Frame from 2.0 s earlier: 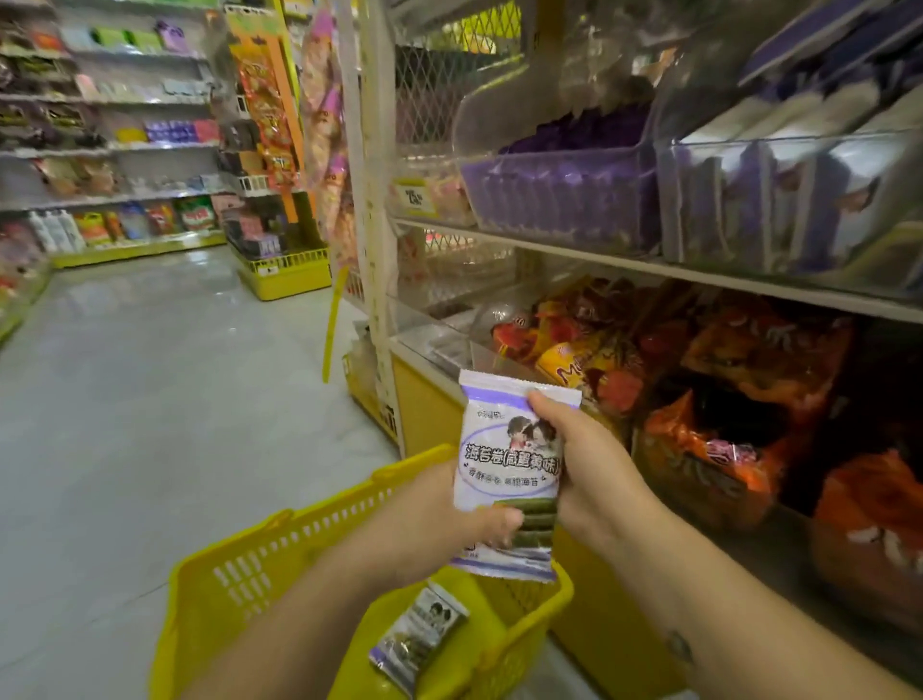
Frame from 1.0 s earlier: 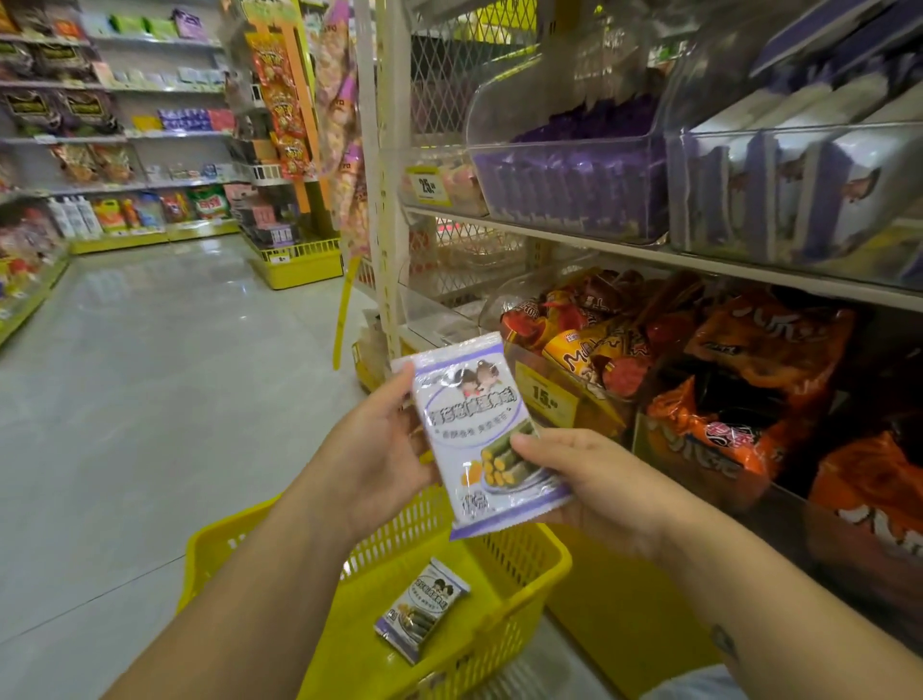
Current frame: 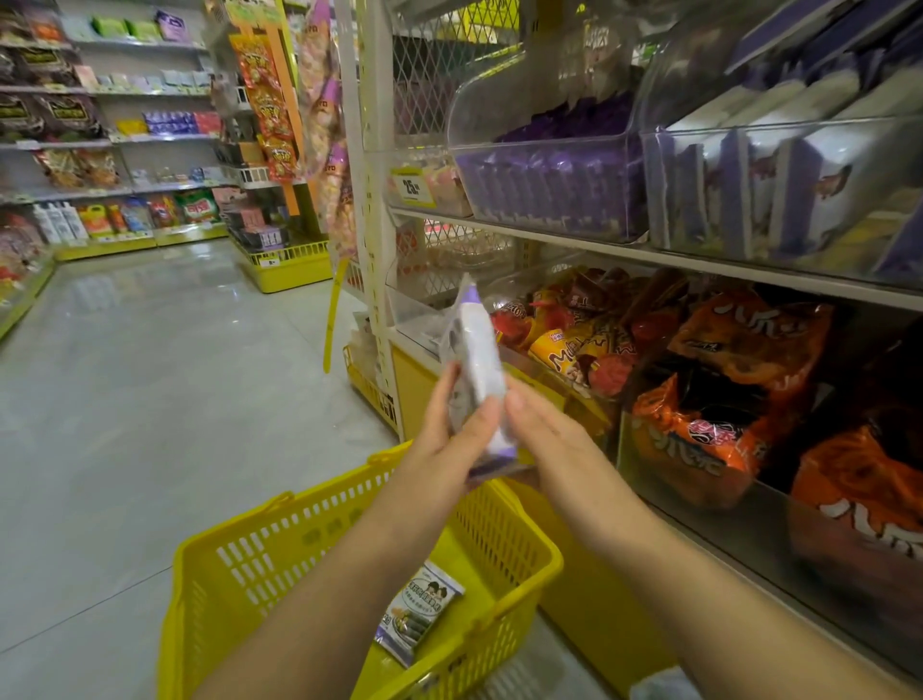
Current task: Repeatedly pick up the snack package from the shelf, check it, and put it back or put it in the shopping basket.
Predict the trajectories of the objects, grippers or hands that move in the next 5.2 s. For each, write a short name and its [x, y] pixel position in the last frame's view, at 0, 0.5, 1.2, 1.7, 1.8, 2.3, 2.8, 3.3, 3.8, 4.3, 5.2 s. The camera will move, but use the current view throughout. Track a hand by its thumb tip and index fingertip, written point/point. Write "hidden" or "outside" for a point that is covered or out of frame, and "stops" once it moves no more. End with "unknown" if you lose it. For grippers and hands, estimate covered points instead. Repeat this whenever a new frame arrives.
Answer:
white and purple seaweed roll packet: [477, 378] [523, 434] [486, 431] [517, 399] [519, 397] [489, 380] [476, 404] [488, 410] [488, 383] [739, 293] outside
left hand: [498, 409]/[478, 349] [509, 457]/[518, 391] [452, 388]/[436, 343] [499, 460]/[480, 389] [500, 457]/[476, 381] [503, 439]/[480, 385] [441, 418]/[472, 407] [450, 396]/[478, 420] [505, 384]/[526, 367] [697, 281]/[736, 271] [919, 153]/[841, 164]
right hand: [499, 401]/[465, 371] [547, 372]/[520, 371] [514, 434]/[482, 411] [533, 404]/[503, 408] [534, 403]/[505, 401] [495, 446]/[476, 393] [484, 457]/[462, 399] [494, 450]/[464, 430] [498, 431]/[496, 370] [896, 454]/[841, 209] outside

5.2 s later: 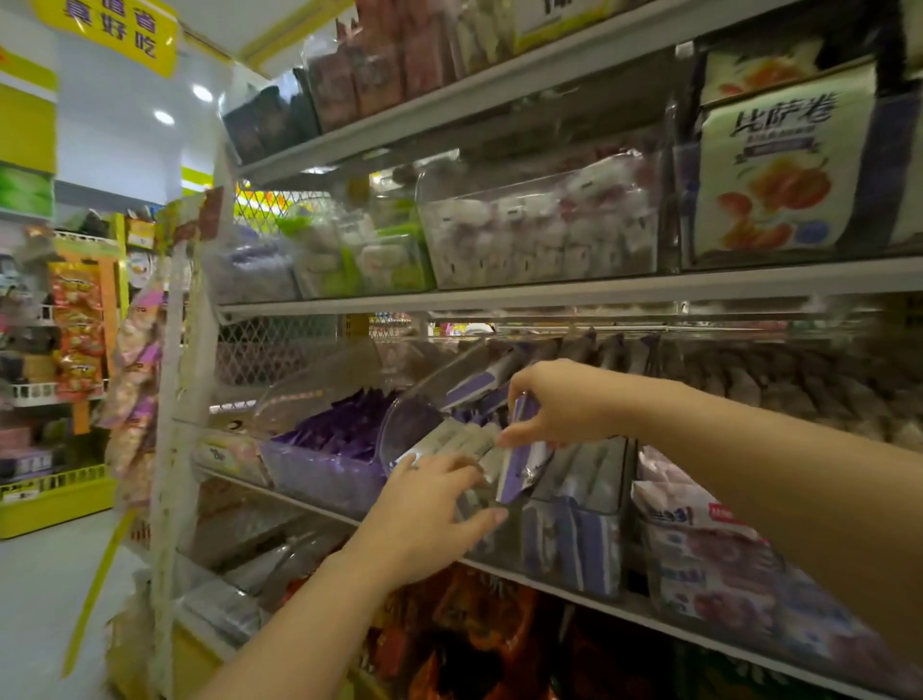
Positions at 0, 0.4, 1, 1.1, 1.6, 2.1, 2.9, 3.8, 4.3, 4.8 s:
white and purple seaweed roll packet: [525, 450] [516, 492] stops
white and purple seaweed roll packet: [549, 505] [549, 505] [536, 518] [535, 517] [533, 506] [465, 384] outside outside outside outside
left hand: [508, 506]/[492, 493] [493, 510]/[488, 487] [518, 517]/[521, 476] [510, 511]/[512, 478] [499, 511]/[500, 479] [442, 483]/[461, 462] outside outside outside outside
right hand: [490, 438]/[508, 412] [488, 473]/[492, 435] [529, 482]/[508, 488] [530, 491]/[507, 500] [526, 485]/[510, 490] [489, 360]/[474, 357] outside outside outside outside

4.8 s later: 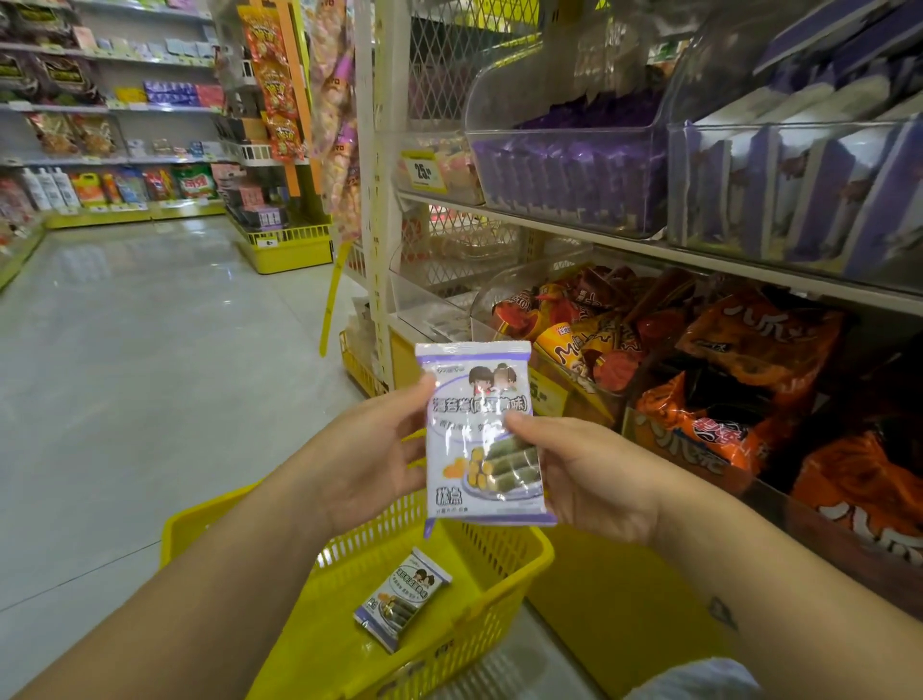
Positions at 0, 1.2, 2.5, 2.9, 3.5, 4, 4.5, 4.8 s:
white and purple seaweed roll packet: [482, 436] [449, 401] [473, 401] [476, 407] [481, 412] [488, 413] [465, 421] [461, 427]
left hand: [443, 382]/[470, 393] [479, 407]/[460, 368] [453, 417]/[430, 347] [456, 411]/[426, 338] [460, 508]/[464, 355] [498, 452]/[480, 369] [456, 435]/[438, 351] [425, 397]/[439, 381]
right hand: [501, 423]/[466, 443] [481, 422]/[458, 391] [515, 457]/[498, 347] [525, 483]/[493, 363] [553, 437]/[498, 375] [493, 415]/[470, 386] [467, 446]/[453, 369] [466, 451]/[447, 374]

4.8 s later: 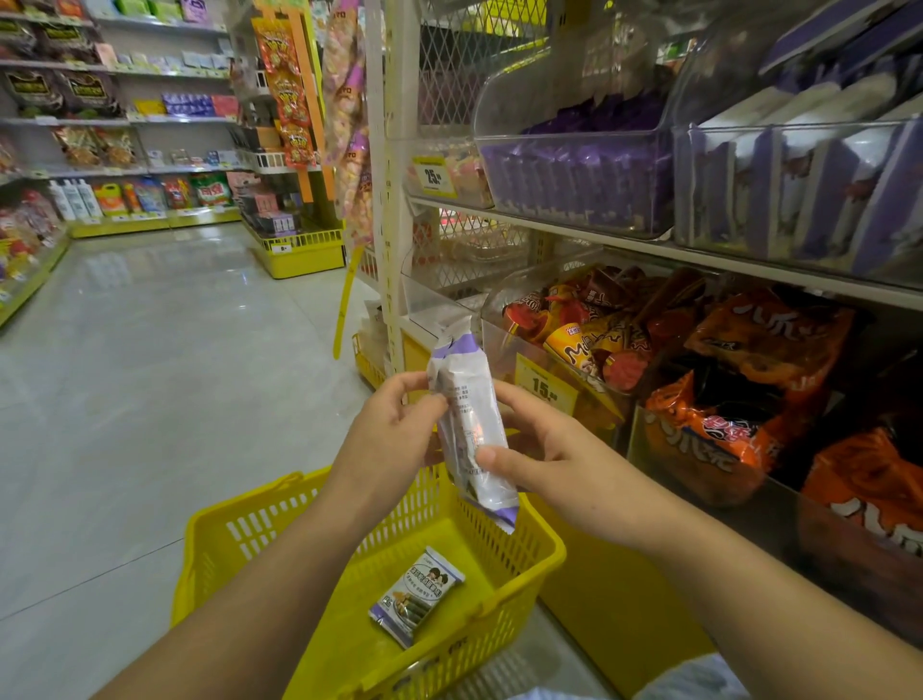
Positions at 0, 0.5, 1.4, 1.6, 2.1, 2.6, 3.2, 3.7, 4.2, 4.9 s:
white and purple seaweed roll packet: [473, 426] [489, 420] [611, 337] [838, 222] outside outside outside outside stops
white and purple seaweed roll packet: hidden hidden outside outside outside outside outside outside outside [534, 312]
left hand: [437, 396]/[450, 381] [464, 414]/[466, 399] [553, 321]/[590, 278] [712, 222]/[780, 192] outside outside/[922, 153] outside outside outside [496, 288]/[531, 290]
right hand: [477, 448]/[459, 374] [492, 424]/[463, 381] [613, 409]/[620, 312] [857, 303]/[831, 216] outside outside [914, 125]/outside outside outside [585, 316]/[587, 327]

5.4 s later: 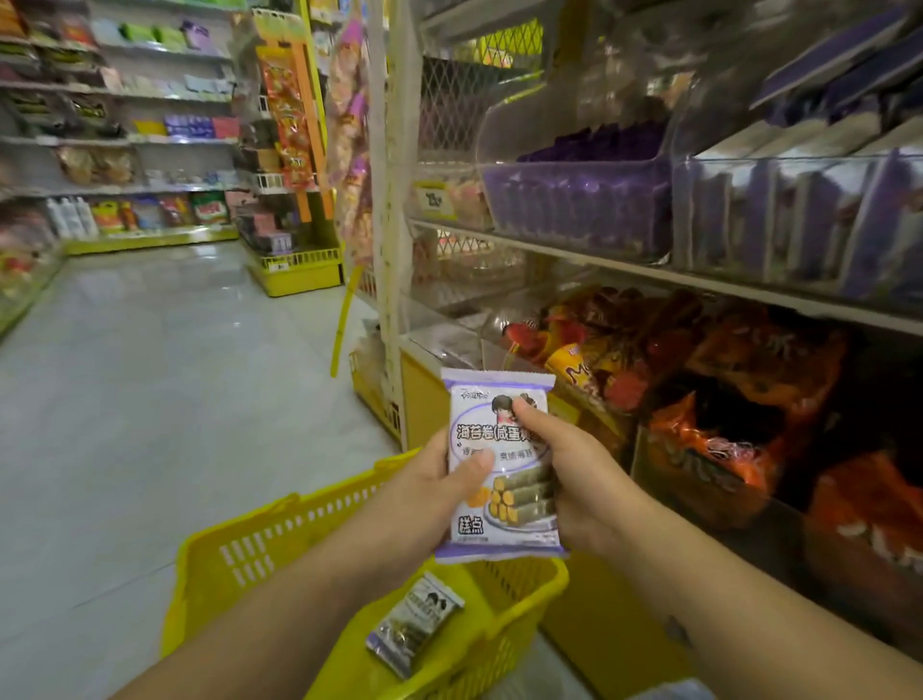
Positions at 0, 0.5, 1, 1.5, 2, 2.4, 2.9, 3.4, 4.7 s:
white and purple seaweed roll packet: [499, 466] [494, 475] [476, 484] [480, 488] [472, 484] [499, 440] [511, 421] [467, 414] [448, 426]
left hand: [493, 451]/[503, 424] [490, 451]/[494, 434] [448, 413]/[463, 420] [428, 401]/[453, 413] [400, 393]/[436, 405] [467, 462]/[485, 446] [486, 452]/[471, 386] [487, 451]/[447, 373] [425, 420]/[424, 368]
right hand: [504, 405]/[472, 433] [505, 405]/[477, 413] [498, 406]/[456, 422] [505, 397]/[458, 418] [481, 445]/[457, 460] [512, 405]/[478, 426] [532, 398]/[498, 405] [481, 407]/[456, 378] [468, 471]/[463, 369]

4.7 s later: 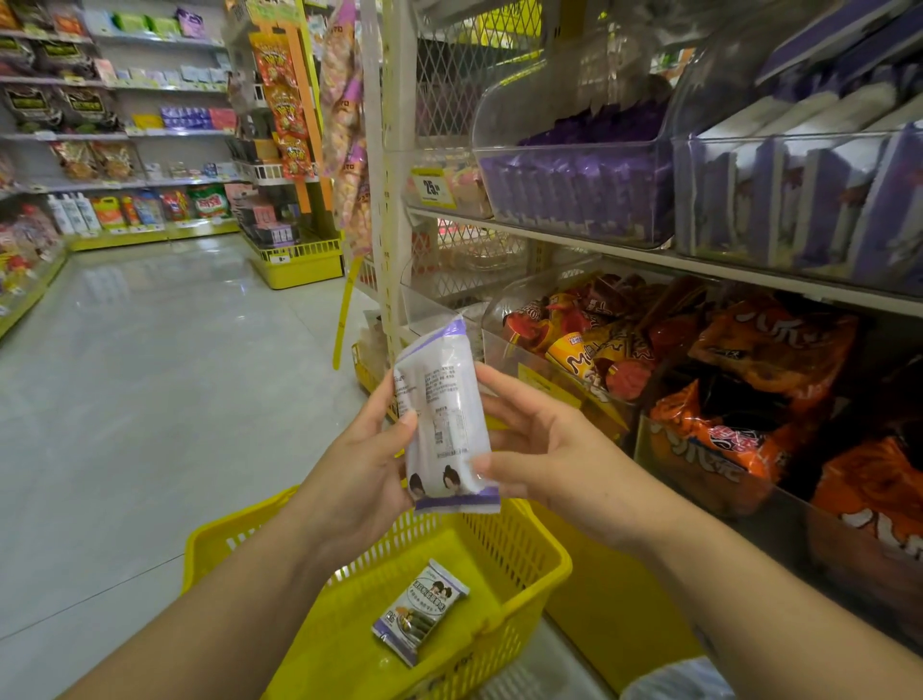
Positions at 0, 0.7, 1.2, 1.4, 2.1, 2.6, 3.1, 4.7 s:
white and purple seaweed roll packet: [446, 419] [454, 410] [459, 440] [453, 446] [473, 441] [515, 406] outside outside
left hand: [424, 412]/[422, 360] [433, 419]/[421, 355] [456, 460]/[454, 378] [422, 426]/[452, 406] [467, 474]/[466, 393] [530, 379]/[544, 358] [851, 155]/[836, 98] outside
right hand: [467, 463]/[460, 360] [477, 459]/[457, 377] [453, 474]/[437, 392] [447, 483]/[429, 392] [470, 465]/[452, 389] [516, 464]/[513, 373] outside outside

